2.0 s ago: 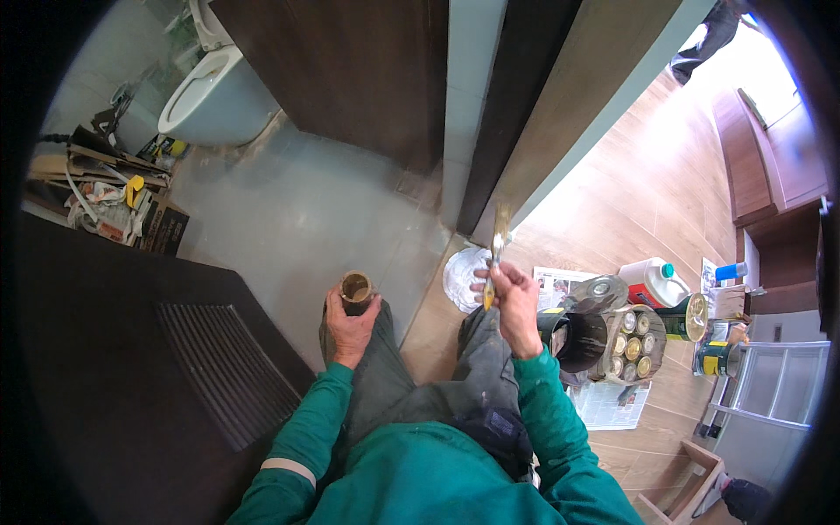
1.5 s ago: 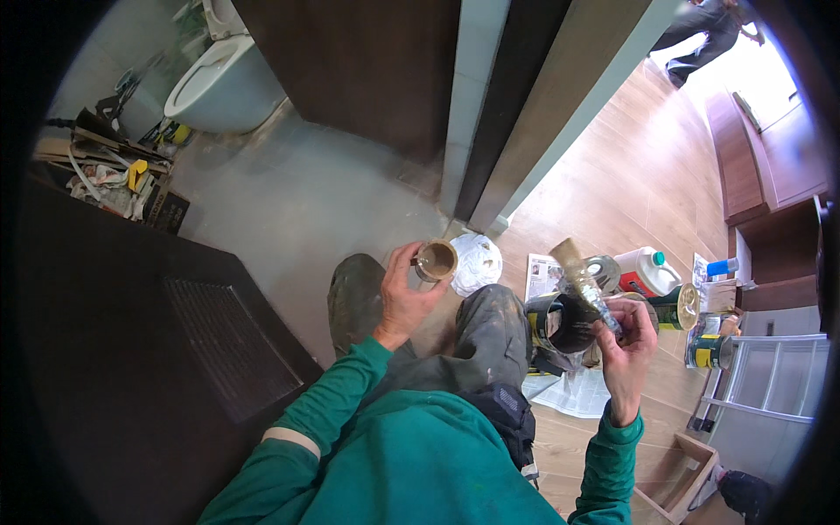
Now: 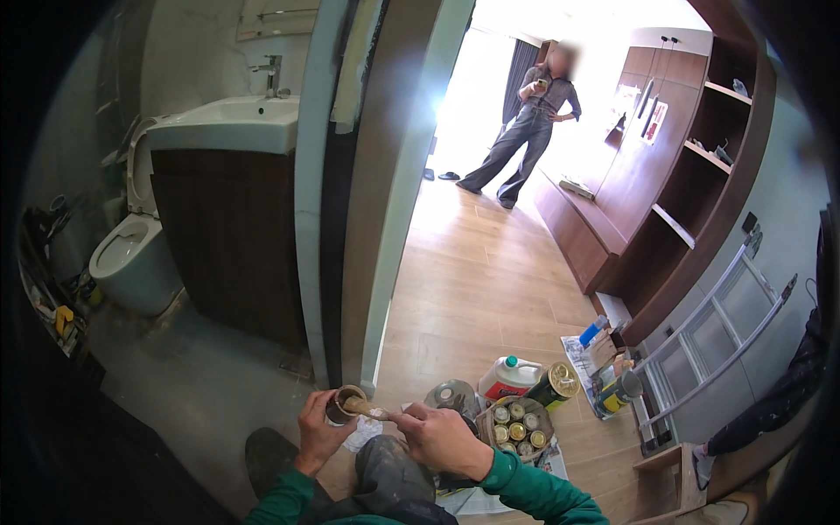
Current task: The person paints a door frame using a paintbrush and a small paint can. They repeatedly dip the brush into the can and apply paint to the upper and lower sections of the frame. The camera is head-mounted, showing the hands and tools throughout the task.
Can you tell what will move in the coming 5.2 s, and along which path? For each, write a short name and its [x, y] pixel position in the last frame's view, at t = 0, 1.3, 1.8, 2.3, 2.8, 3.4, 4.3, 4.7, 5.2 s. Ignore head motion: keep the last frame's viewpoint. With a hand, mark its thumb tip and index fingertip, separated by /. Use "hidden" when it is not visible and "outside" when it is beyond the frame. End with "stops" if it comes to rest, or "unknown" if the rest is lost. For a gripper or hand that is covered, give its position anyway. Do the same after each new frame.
small open paint can: [345, 404] [328, 394] [267, 418] [235, 450] stops
paintbrush with yellow handle: [381, 413] [373, 399] [366, 433] [341, 421] [346, 423] [352, 420] [358, 424] [355, 419] [358, 412]
left hand: [355, 419]/[337, 392] [340, 408]/[317, 383] [285, 425]/[264, 411] [254, 452]/[235, 444] [252, 450]/[233, 442] stops
right hand: [407, 434]/[386, 413] [404, 414]/[398, 405] [383, 440]/[378, 445] [352, 424]/[353, 425] [350, 427]/[349, 430] [351, 421]/[348, 421] [360, 426]/[355, 428] [358, 422]/[353, 423] [358, 410]/[352, 412]

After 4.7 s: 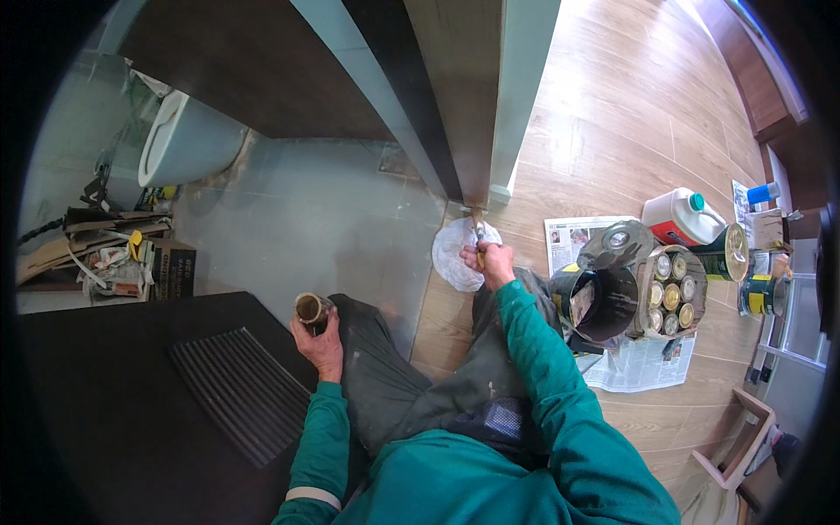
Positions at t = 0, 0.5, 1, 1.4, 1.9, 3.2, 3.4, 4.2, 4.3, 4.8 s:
paintbrush with yellow handle: [479, 236] [483, 229] [484, 229] [484, 218] [483, 235] [482, 238] [479, 244] stops

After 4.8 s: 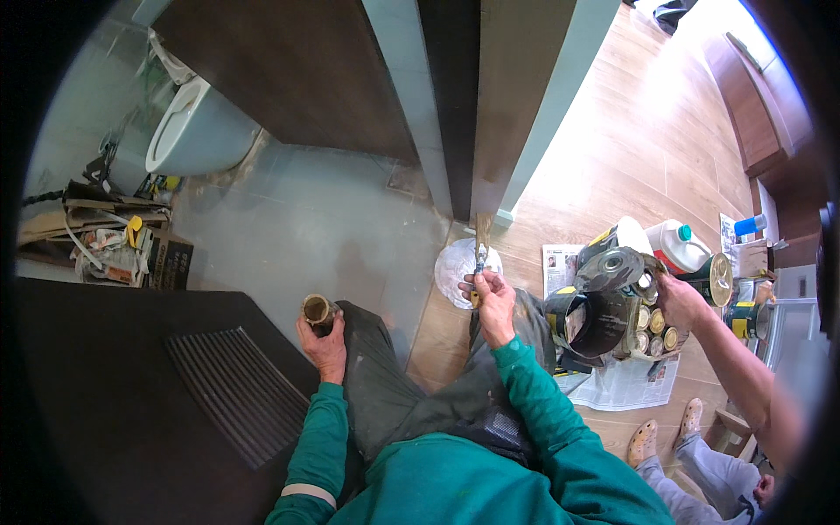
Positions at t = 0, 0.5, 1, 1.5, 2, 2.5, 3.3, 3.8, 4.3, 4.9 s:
small open paint can: [318, 312] [318, 313] [317, 314] [323, 308] [371, 285] [452, 282] [459, 295] [449, 276] stops
paintbrush with yellow handle: [480, 257] [484, 244] [480, 269] [481, 247] [525, 296] [548, 350] [470, 314] [498, 327] [512, 337] [520, 333]
left hand: [337, 313]/[312, 309] [336, 312]/[314, 310] [337, 314]/[310, 310] [345, 307]/[319, 303] [393, 293]/[360, 271] [459, 301]/[441, 249] [456, 311]/[439, 261] [458, 300]/[435, 248] [455, 300]/[432, 248] [462, 297]/[433, 247]
right hand: [477, 270]/[473, 268] [481, 255]/[478, 256] [479, 274]/[475, 278] [480, 251]/[476, 254] [545, 316]/[536, 313] [606, 390]/[610, 363] [506, 351]/[486, 325] [555, 394]/[528, 351] [565, 382]/[553, 359] [562, 374]/[559, 355]

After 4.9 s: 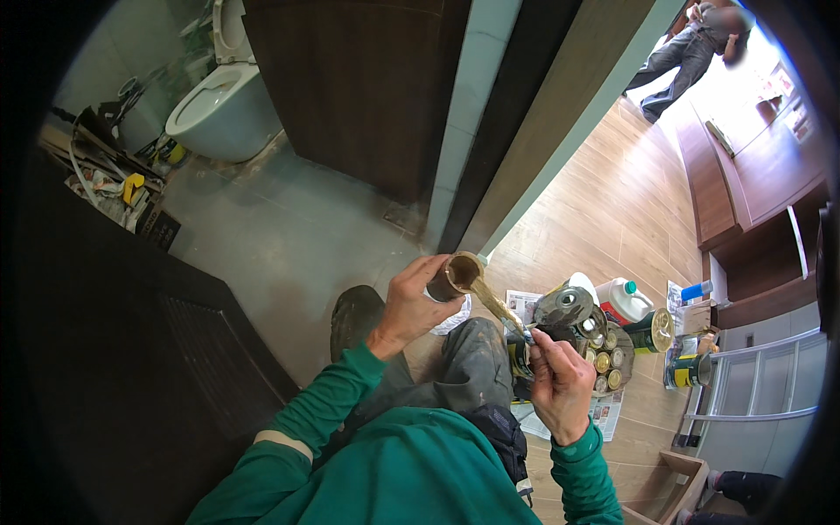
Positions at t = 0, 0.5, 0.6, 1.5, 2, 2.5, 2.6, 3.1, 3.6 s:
small open paint can: [455, 276] [430, 283] [409, 283] [358, 309] stops
paintbrush with yellow handle: [508, 319] [488, 310] [498, 289] [487, 240] [497, 227] [489, 237] [489, 239] [481, 250] [477, 259]
left hand: [462, 296]/[449, 255] [439, 302]/[421, 270] [422, 299]/[402, 271] [374, 315]/[351, 300] stops
right hand: [537, 351]/[535, 335] [504, 332]/[488, 328] [500, 314]/[489, 306] [481, 261]/[480, 256] [491, 249]/[489, 244] [484, 258]/[482, 253] [483, 260]/[481, 255] [477, 269]/[475, 266] [472, 274]/[471, 271]

